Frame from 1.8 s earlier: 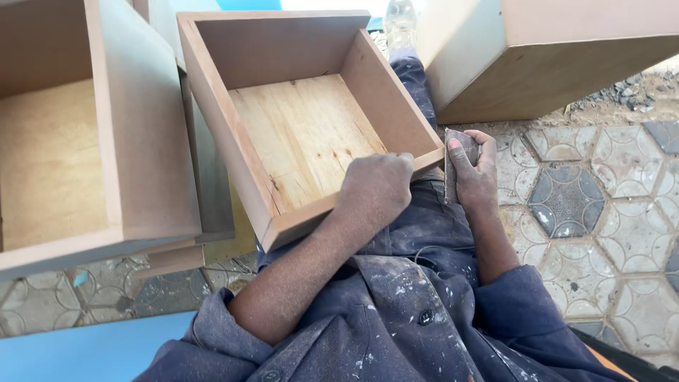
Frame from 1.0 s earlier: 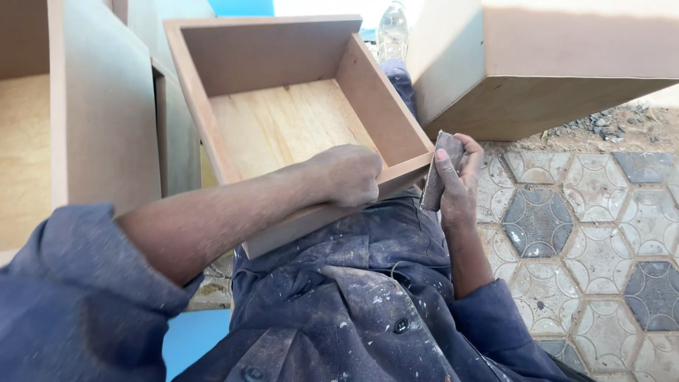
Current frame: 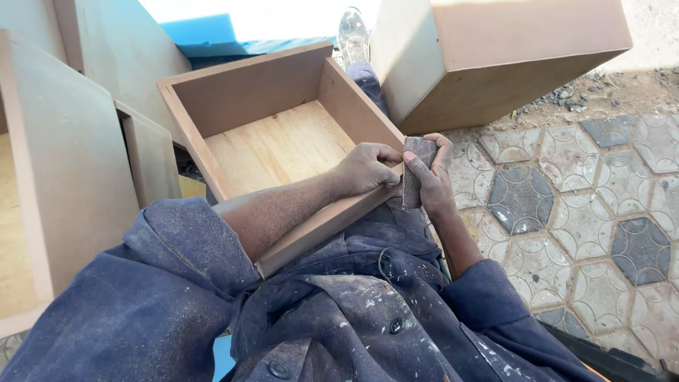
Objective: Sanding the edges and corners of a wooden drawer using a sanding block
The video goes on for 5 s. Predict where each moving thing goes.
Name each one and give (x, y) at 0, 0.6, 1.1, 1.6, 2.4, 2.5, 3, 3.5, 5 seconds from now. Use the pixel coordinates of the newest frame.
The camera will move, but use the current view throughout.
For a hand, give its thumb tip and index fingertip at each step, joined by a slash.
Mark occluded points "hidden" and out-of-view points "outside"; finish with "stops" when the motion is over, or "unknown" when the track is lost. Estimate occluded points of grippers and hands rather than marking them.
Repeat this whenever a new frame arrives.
wooden drawer: (282, 149) (259, 165) (249, 162) (249, 163) (245, 161) (247, 161) (255, 162) (257, 162) (251, 160)
sandpaper sanding block: (417, 168) (407, 173) (409, 187) (418, 172) (418, 145) (416, 144) (365, 204) (397, 155) (409, 159)
left hand: (392, 182)/(402, 161) (368, 133)/(378, 118) (379, 154)/(391, 147) (370, 148)/(389, 144) (363, 140)/(380, 136) (364, 138)/(382, 135) (362, 138)/(384, 133) (362, 141)/(385, 130) (380, 173)/(381, 137)
right hand: (403, 157)/(424, 139) (397, 159)/(414, 138) (394, 164)/(413, 147) (395, 158)/(407, 140) (399, 140)/(404, 126) (396, 143)/(401, 123) (383, 188)/(351, 196) (407, 150)/(394, 153) (399, 182)/(409, 129)

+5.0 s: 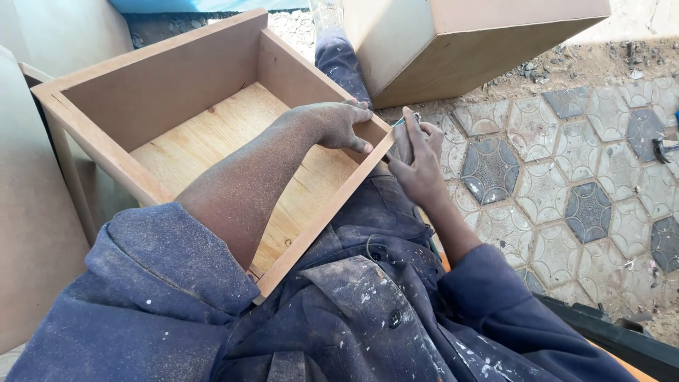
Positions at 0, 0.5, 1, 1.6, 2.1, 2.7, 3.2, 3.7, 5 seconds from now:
sandpaper sanding block: (403, 141) (400, 142) (402, 146) (408, 154) (424, 123) (419, 136) (413, 147) (418, 148) (421, 137)
left hand: (371, 154)/(370, 115) (372, 150)/(369, 113) (375, 141)/(368, 113) (380, 140)/(370, 114) (371, 140)/(370, 113) (369, 134)/(369, 114) (353, 133)/(363, 115) (382, 128)/(374, 96) (382, 126)/(371, 102)
right hand: (391, 165)/(405, 108) (382, 162)/(408, 105) (384, 168)/(412, 110) (387, 144)/(418, 116) (415, 96)/(438, 93) (402, 121)/(420, 102) (395, 130)/(404, 115) (397, 133)/(412, 113) (402, 124)/(417, 106)

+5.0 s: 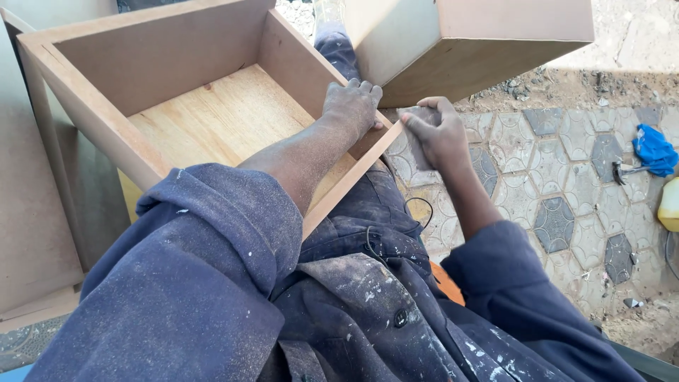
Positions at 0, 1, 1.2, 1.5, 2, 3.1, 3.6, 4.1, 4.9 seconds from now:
sandpaper sanding block: (419, 135) (390, 171) (387, 170) (403, 152) (410, 139) (375, 148) (357, 164) (416, 130) (373, 192)
left hand: (379, 123)/(370, 99) (381, 122)/(366, 87) (375, 116)/(340, 69) (355, 101)/(333, 98) (368, 106)/(343, 95) (351, 106)/(333, 96) (351, 109)/(332, 104) (353, 114)/(328, 101) (354, 120)/(333, 109)
right hand: (403, 120)/(418, 105) (369, 151)/(405, 134) (375, 150)/(395, 133) (388, 142)/(400, 131) (399, 161)/(407, 121) (397, 137)/(367, 150) (382, 149)/(345, 159) (437, 154)/(423, 104) (387, 215)/(363, 155)

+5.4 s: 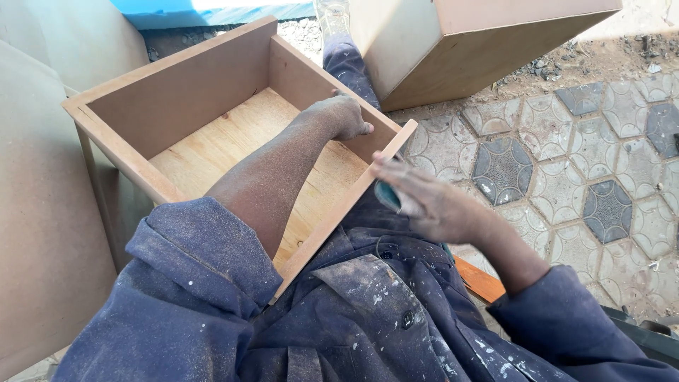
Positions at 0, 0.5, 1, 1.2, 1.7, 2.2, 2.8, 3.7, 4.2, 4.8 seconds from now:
sandpaper sanding block: (394, 197) (448, 137) (445, 146) (435, 129) (395, 162) (418, 125) (416, 127) (389, 151) (386, 150) (415, 118)
left hand: (371, 128)/(351, 117) (361, 109)/(350, 108) (367, 108)/(363, 98) (365, 110)/(361, 105) (370, 112)/(365, 110) (390, 135)/(357, 93) (392, 138)/(357, 93) (354, 144)/(356, 96) (343, 138)/(357, 99) (357, 147)/(357, 102)
right hand: (419, 216)/(371, 162) (439, 159)/(445, 116) (430, 148)/(435, 133) (426, 148)/(419, 121) (396, 171)/(384, 157) (420, 130)/(413, 122) (418, 135)/(410, 127) (398, 151)/(382, 147) (407, 144)/(384, 154) (437, 129)/(408, 116)

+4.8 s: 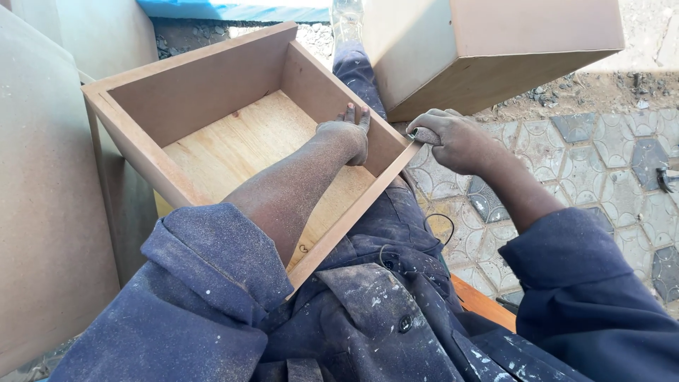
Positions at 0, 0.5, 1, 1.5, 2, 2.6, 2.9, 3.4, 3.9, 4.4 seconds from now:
sandpaper sanding block: (422, 135) (429, 133) (416, 133) (383, 200) (388, 175) (418, 148) (383, 187) (387, 184) (381, 200) (381, 205)
left hand: (360, 156)/(364, 111) (374, 162)/(362, 108) (373, 161)/(365, 109) (365, 183)/(357, 117) (378, 143)/(345, 133) (375, 165)/(356, 115) (379, 168)/(357, 116) (374, 167)/(358, 119) (378, 161)/(358, 114) (368, 142)/(354, 111)
right hand: (444, 148)/(416, 132) (444, 155)/(414, 130) (450, 140)/(411, 139) (378, 220)/(379, 161) (403, 192)/(387, 155) (430, 162)/(414, 135) (399, 207)/(383, 168) (393, 186)/(385, 168) (389, 198)/(371, 184) (381, 203)/(365, 195)

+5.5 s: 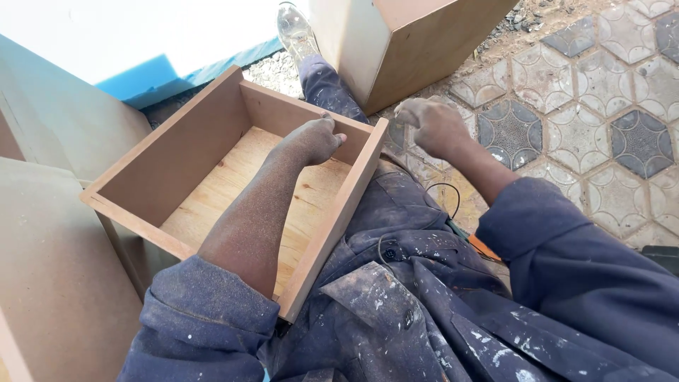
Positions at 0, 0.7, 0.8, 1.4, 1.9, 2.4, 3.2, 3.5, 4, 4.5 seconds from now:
sandpaper sanding block: (406, 117) (400, 124) (397, 150) (405, 151) (374, 147) (359, 168) (350, 187) (367, 158) (353, 209) (376, 149)
left hand: (342, 133)/(323, 113) (380, 131)/(383, 136) (381, 131)/(385, 132) (380, 146)/(392, 124) (355, 128)/(361, 128) (343, 132)/(350, 126) (329, 154)/(338, 137) (331, 165)/(330, 163) (334, 163)/(330, 163) (340, 163)/(331, 157)
right hand: (400, 115)/(403, 116) (392, 142)/(395, 127) (387, 156)/(387, 141) (384, 154)/(389, 134) (381, 149)/(365, 137) (365, 171)/(355, 169) (360, 172)/(343, 181) (383, 149)/(369, 162) (356, 234)/(342, 206) (380, 151)/(367, 148)

